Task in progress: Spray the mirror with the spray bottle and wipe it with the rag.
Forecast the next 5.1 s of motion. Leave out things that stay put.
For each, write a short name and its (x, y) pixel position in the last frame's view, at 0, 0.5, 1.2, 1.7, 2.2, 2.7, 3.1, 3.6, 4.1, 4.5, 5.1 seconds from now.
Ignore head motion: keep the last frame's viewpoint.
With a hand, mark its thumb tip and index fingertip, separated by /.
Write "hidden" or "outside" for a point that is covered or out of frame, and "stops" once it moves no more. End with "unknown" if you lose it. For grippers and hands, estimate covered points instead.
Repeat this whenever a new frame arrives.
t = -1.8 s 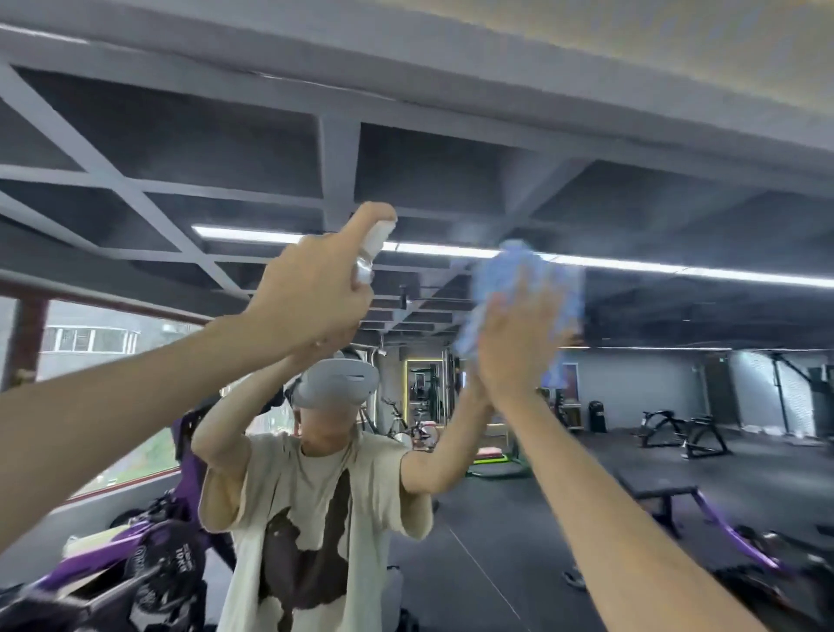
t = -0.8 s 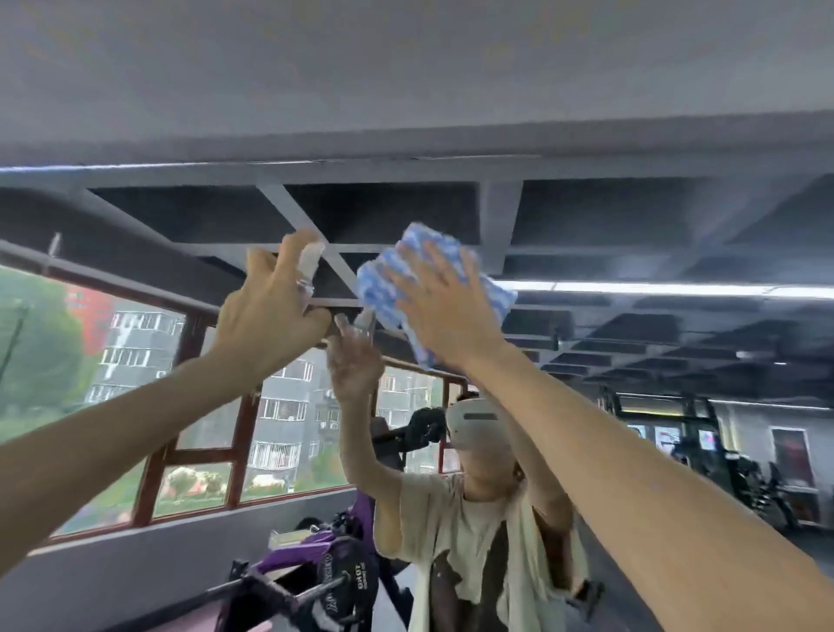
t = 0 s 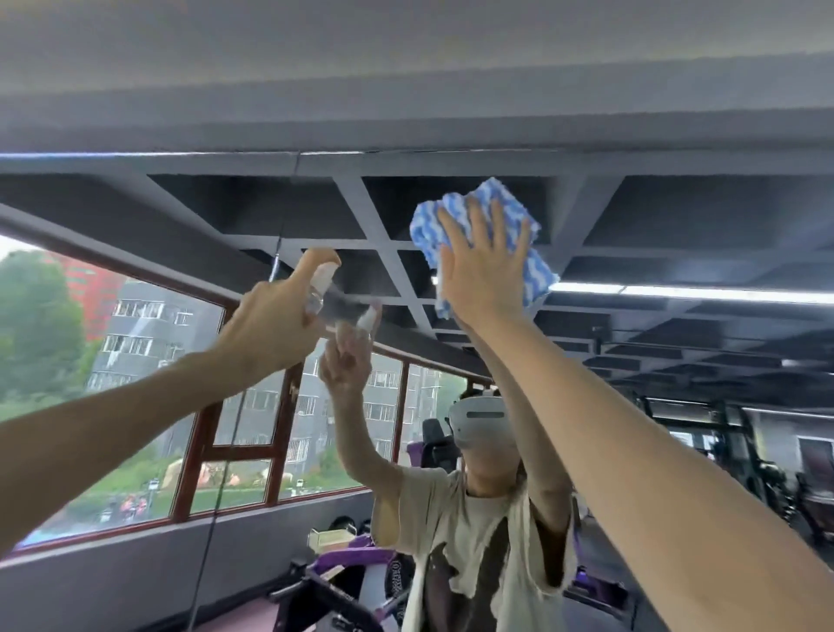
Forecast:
small clear spray bottle: (315, 297) (236, 323) (172, 319) (174, 261) (201, 345) (326, 461) (329, 589) outside outside outside outside
blue and white patterned rag: (482, 248) (386, 250) (287, 401) (290, 208) (274, 503) (456, 455) (571, 411) (524, 455) (372, 412) outside (338, 491)
left hand: (315, 313)/(337, 257) (234, 339)/(262, 282) (172, 341)/(192, 273) (171, 281)/(193, 223) (203, 366)/(219, 302) (323, 476)/(351, 412) (323, 593)/(354, 529) outside outside/(192, 619) outside/(163, 621) outside/(229, 579)
right hand: (445, 246)/(447, 204) (352, 259)/(335, 219) (269, 427)/(234, 411) (254, 211)/(258, 181) (247, 531)/(229, 499) (423, 476)/(406, 431) (534, 416)/(529, 374) (484, 458)/(486, 407) (350, 433)/(336, 397) outside (324, 493)/(291, 456)

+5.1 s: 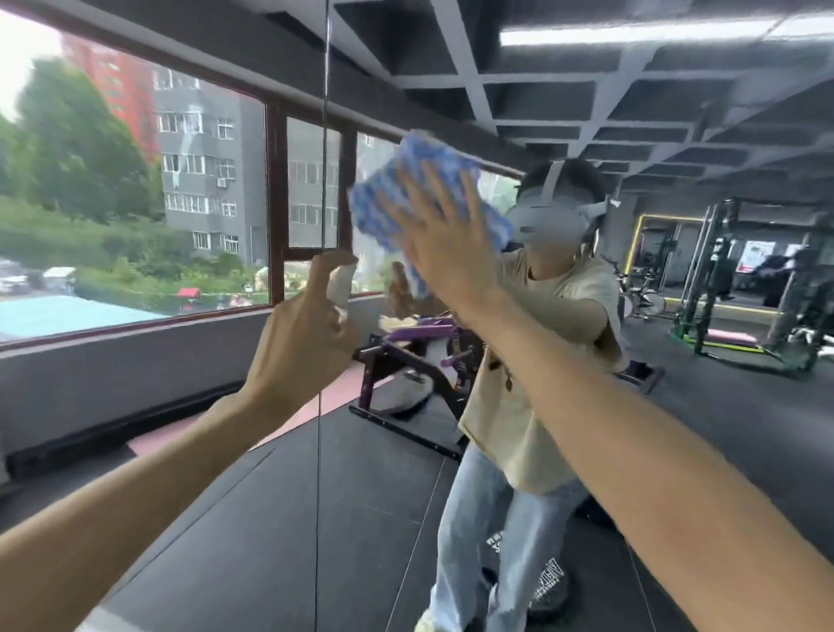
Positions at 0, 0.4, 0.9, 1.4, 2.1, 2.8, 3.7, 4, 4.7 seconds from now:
small clear spray bottle: (338, 300) (344, 459) (353, 615) outside (355, 602) (386, 567) (489, 486) (537, 457) (585, 493)
blue and white patterned rag: (427, 208) (419, 441) (499, 558) (487, 568) (440, 567) (467, 542) (820, 442) (632, 446) outside
left hand: (340, 314)/(352, 252) (345, 464)/(356, 433) (357, 620)/(370, 593) outside/(380, 624) (357, 605)/(369, 585) (388, 574)/(398, 551) (489, 492)/(504, 476) (543, 466)/(558, 447) (583, 500)/(614, 484)
right hand: (414, 211)/(382, 174) (410, 454)/(385, 428) (470, 556)/(473, 529) (458, 564)/(464, 536) (421, 566)/(408, 547) (453, 546)/(422, 535) (796, 431)/outside (606, 446)/(602, 409) outside

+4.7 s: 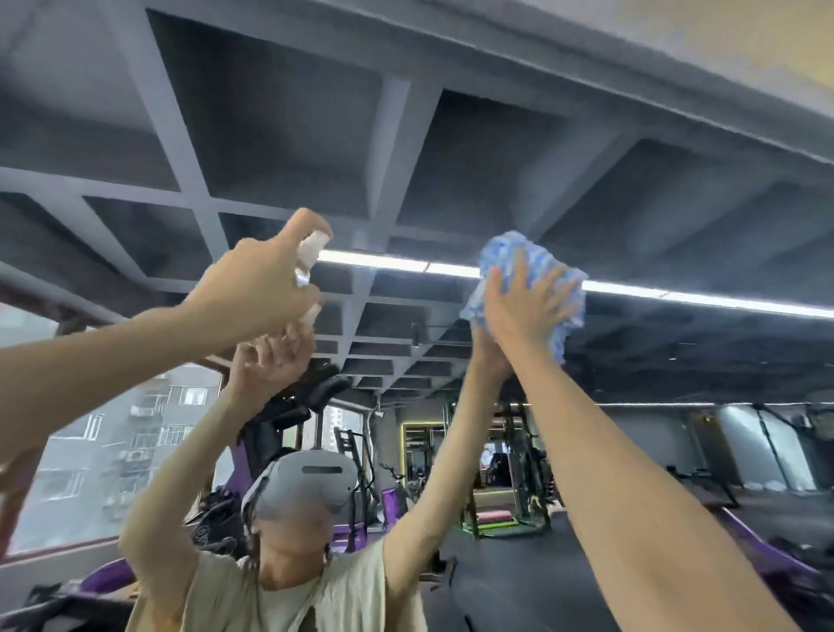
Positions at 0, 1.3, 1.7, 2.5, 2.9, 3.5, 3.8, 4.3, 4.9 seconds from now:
small clear spray bottle: (304, 267) (263, 281) (118, 299) outside outside hidden hidden hidden hidden
blue and white patterned rag: (525, 293) (343, 284) (256, 258) outside outside outside outside outside hidden
left hand: (304, 282)/(323, 234) (258, 296)/(277, 246) (127, 314)/(142, 250) outside outside unknown
right hand: (497, 271)/(525, 249) (310, 280)/(299, 247) (220, 244)/(213, 206) outside outside outside outside outside unknown

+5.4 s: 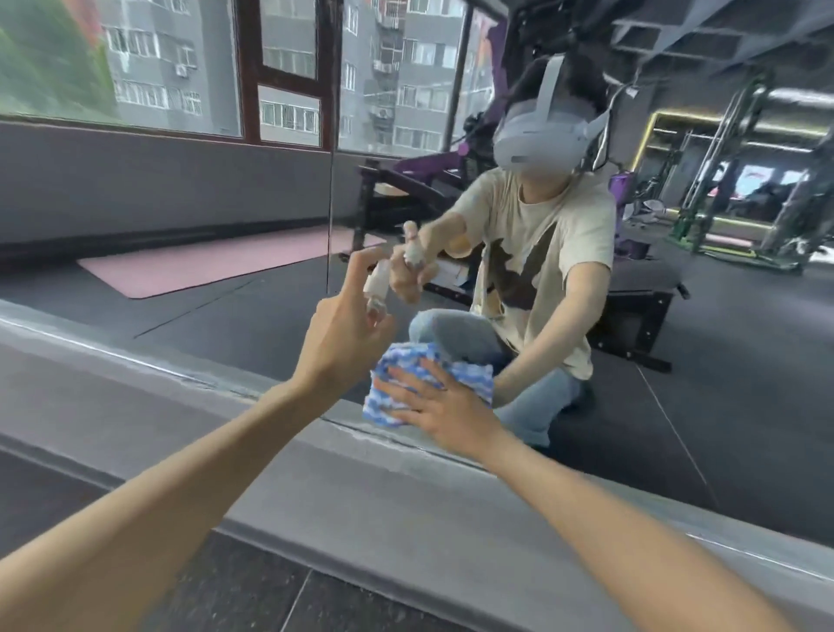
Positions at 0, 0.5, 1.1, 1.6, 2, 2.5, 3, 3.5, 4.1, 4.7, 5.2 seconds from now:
small clear spray bottle: (375, 297) (448, 271) (644, 128) (686, 124) (759, 76) outside outside outside outside outside outside
blue and white patterned rag: (427, 388) (477, 375) outside outside (737, 246) outside outside outside outside outside outside
left hand: (378, 319)/(391, 256) (446, 293)/(471, 232) (644, 148)/(683, 52) (702, 151)/(741, 46) (763, 91)/outside outside unknown
right hand: (423, 396)/(395, 391) (471, 384)/(431, 369) outside (792, 147)/(791, 70) (700, 260)/(671, 225) outside unknown

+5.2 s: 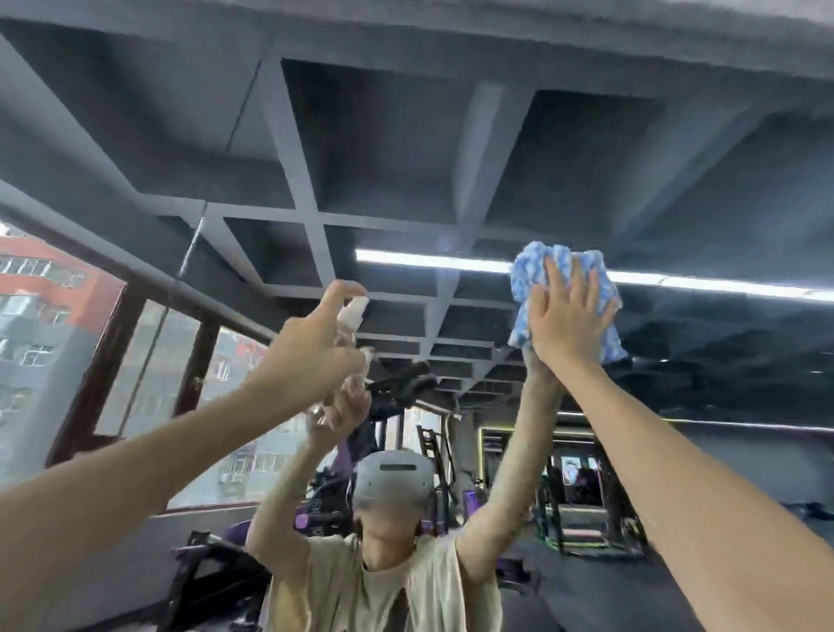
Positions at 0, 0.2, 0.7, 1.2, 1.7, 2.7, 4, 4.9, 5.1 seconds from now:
small clear spray bottle: (344, 336) (442, 337) (513, 372) (634, 335) (814, 342) (667, 247) (265, 424) outside outside
blue and white patterned rag: (564, 302) (579, 342) (711, 373) (752, 339) outside (746, 254) (389, 380) (169, 582) (159, 597)
left hand: (354, 352)/(369, 293) (450, 357)/(469, 298) (519, 392)/(539, 334) (630, 349)/(662, 300) (801, 354)/outside (668, 252)/(684, 219) (280, 436)/(288, 381) outside outside
right hand: (540, 288)/(552, 257) (549, 330)/(556, 296) (700, 352)/(714, 324) (736, 322)/(758, 297) outside (730, 245)/(734, 216) (350, 389)/(358, 340) (114, 623)/(109, 550) outside/(100, 560)

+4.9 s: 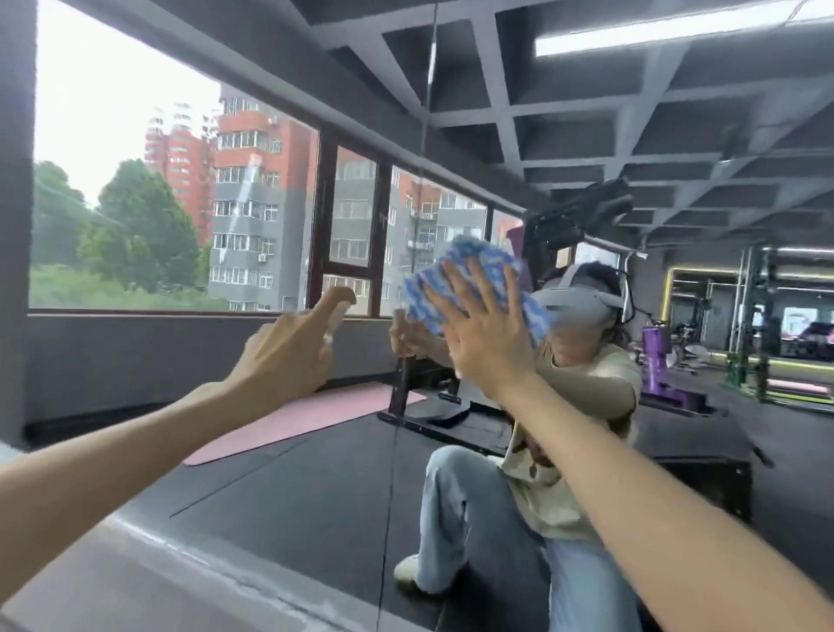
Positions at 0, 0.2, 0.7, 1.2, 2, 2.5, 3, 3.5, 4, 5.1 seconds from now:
small clear spray bottle: (330, 328) (283, 392) (268, 343) (231, 362) (183, 379) (194, 430) (195, 451) (226, 454) (251, 441) (181, 360)
blue and white patterned rag: (474, 297) (472, 303) (375, 312) (361, 352) (281, 457) (301, 523) (306, 565) (358, 594) (380, 574) (260, 411)
left hand: (321, 335)/(348, 298) (291, 397)/(296, 361) (269, 339)/(277, 313) (238, 368)/(240, 343) (200, 385)/(197, 354) (195, 447)/(219, 405) (197, 466)/(220, 412) (228, 465)/(257, 419) (257, 456)/(279, 408) (186, 371)/(195, 326)
right hand: (445, 317)/(434, 272) (444, 324)/(431, 277) (350, 317)/(352, 277) (345, 354)/(344, 317) (279, 471)/(250, 459) (312, 538)/(272, 523) (315, 575)/(270, 562) (373, 605)/(317, 590) (390, 604)/(336, 567) (255, 419)/(230, 403)

